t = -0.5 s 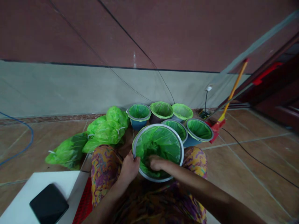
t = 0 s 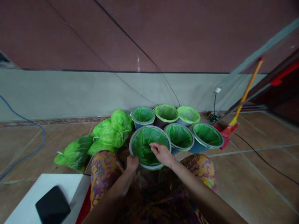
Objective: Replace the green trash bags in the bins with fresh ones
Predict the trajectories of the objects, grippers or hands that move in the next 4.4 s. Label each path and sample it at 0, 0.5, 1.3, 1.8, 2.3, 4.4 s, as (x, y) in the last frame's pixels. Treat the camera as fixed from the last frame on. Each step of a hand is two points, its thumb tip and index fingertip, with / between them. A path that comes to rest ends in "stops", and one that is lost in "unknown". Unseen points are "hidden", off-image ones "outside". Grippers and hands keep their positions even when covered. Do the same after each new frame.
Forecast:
gray-rimmed bin with green liner: (150, 148) (146, 141) (150, 139) (148, 141) (147, 142) (150, 142)
tied green trash bag with dark contents: (76, 154) (76, 154) (76, 154) (76, 154) (76, 154) (88, 117)
left hand: (137, 159)/(138, 158) (142, 148)/(140, 147) (146, 149)/(145, 149) unknown
right hand: (152, 150)/(149, 147) (155, 153)/(158, 147) (156, 152)/(160, 146) unknown

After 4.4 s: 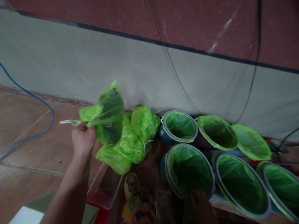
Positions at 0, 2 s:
tied green trash bag with dark contents: (107, 116) (126, 139)
left hand: (95, 125)/(94, 126) (128, 144)/(131, 140)

